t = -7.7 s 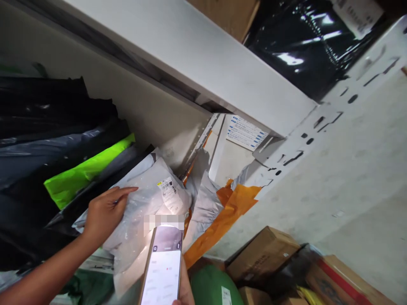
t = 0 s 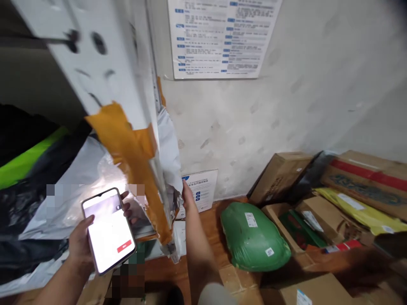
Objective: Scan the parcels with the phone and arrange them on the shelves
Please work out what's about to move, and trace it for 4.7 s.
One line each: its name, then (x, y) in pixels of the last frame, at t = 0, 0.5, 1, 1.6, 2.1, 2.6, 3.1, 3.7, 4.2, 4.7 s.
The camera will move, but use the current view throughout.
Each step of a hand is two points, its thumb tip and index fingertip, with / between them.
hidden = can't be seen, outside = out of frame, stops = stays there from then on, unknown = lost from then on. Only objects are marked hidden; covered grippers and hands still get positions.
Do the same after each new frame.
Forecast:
smartphone: (109, 230) outside hidden hidden hidden hidden hidden hidden hidden hidden
left hand: (91, 206)/(116, 197) outside/(70, 260) unknown

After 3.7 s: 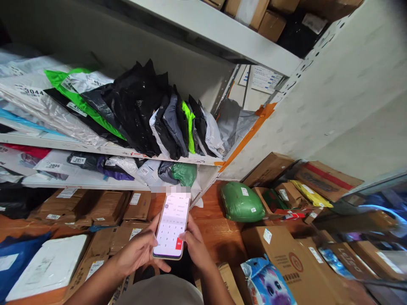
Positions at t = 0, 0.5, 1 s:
smartphone: (172, 225) (172, 222) (177, 218)
left hand: (159, 242)/(163, 210) (157, 243)/(164, 209) (166, 232)/(177, 203)
right hand: (179, 236)/(174, 213) (180, 216)/(175, 213) (187, 217)/(179, 208)

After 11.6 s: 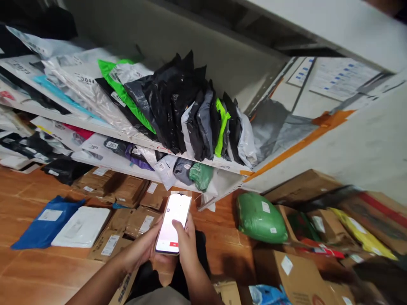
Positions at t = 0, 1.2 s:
smartphone: (174, 223) outside
left hand: (166, 218)/(171, 211) outside
right hand: (174, 219)/(178, 208) outside

